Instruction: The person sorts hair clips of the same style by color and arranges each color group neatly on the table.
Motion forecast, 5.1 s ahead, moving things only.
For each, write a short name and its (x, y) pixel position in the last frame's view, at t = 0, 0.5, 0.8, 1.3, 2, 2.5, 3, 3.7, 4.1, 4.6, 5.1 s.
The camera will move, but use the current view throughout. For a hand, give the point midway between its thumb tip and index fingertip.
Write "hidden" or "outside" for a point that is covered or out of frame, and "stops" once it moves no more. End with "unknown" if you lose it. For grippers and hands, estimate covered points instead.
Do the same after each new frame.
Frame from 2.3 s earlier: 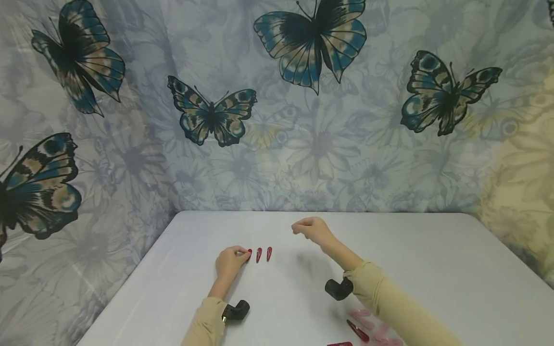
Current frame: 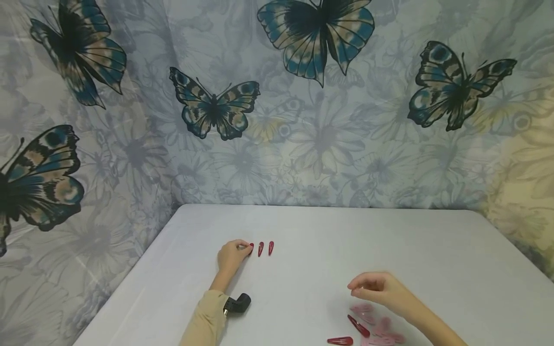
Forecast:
red snap hair clip: (359, 327) (359, 327) (359, 327) (359, 327) (356, 324) (351, 322) (349, 321) (353, 301) (355, 296) (355, 286) (343, 260)
right hand: (361, 292) (365, 307) (367, 314) (363, 316) (361, 317) (359, 322) (356, 324) (360, 300) (362, 295) (361, 284) (350, 259)

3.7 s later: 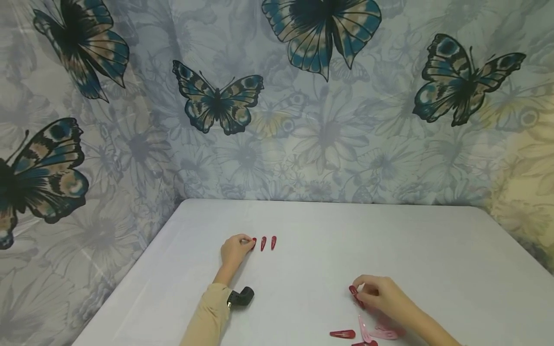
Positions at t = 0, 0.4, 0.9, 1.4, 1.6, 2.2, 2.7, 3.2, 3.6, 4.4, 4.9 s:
red snap hair clip: (357, 296) (358, 291) (358, 282) (347, 255) (341, 244) (325, 237) (313, 239) (308, 241) (300, 240) (288, 242) (286, 241)
right hand: (363, 295) (365, 290) (365, 279) (354, 254) (349, 243) (332, 235) (322, 238) (317, 238) (308, 237) (297, 240) (296, 241)

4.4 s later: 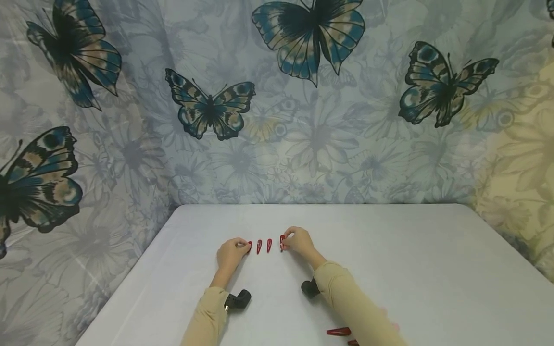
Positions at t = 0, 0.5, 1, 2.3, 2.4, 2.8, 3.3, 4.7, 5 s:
right hand: (292, 242) (290, 242) (290, 243) (291, 244) (292, 244) (291, 246) (296, 239) (339, 265) (347, 289)

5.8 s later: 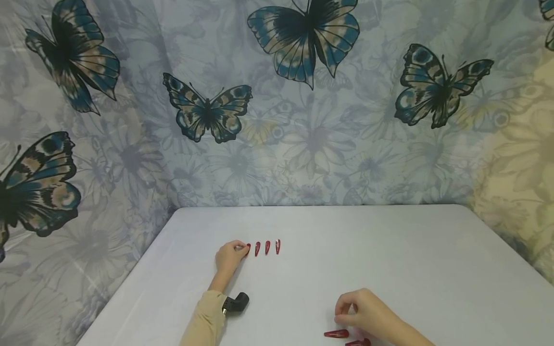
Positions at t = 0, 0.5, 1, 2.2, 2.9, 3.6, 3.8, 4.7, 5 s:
red snap hair clip: (337, 334) (337, 334) (337, 333) (333, 324) (336, 325) (332, 314) (331, 309) (324, 279) (317, 267)
right hand: (344, 322) (347, 334) (352, 337) (348, 329) (346, 326) (344, 316) (346, 310) (334, 278) (327, 266)

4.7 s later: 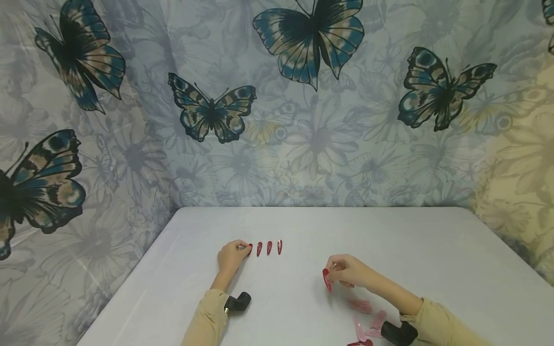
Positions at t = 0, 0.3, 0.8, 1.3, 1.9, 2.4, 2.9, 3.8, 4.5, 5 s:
red snap hair clip: (327, 280) (320, 268) (309, 248) (301, 238) (303, 231) (300, 234) (291, 241) stops
right hand: (336, 279) (330, 267) (319, 247) (310, 237) (311, 231) (308, 232) (301, 240) (299, 244) (300, 243) (301, 231)

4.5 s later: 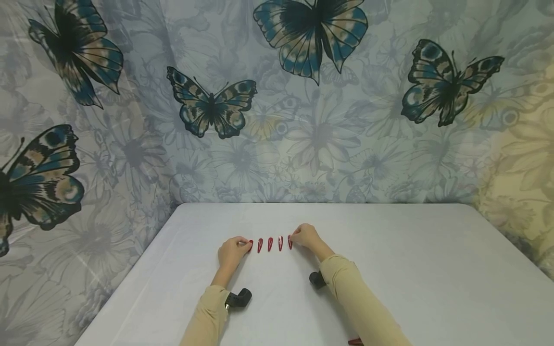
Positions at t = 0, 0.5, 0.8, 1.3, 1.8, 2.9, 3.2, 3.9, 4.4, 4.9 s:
red snap hair clip: (356, 342) (356, 342) (356, 342) (356, 342) (356, 342) (361, 338) stops
right hand: (301, 240) (302, 228) (303, 228) (322, 271) (363, 317) (372, 334) (372, 333) (372, 339) outside (371, 337)

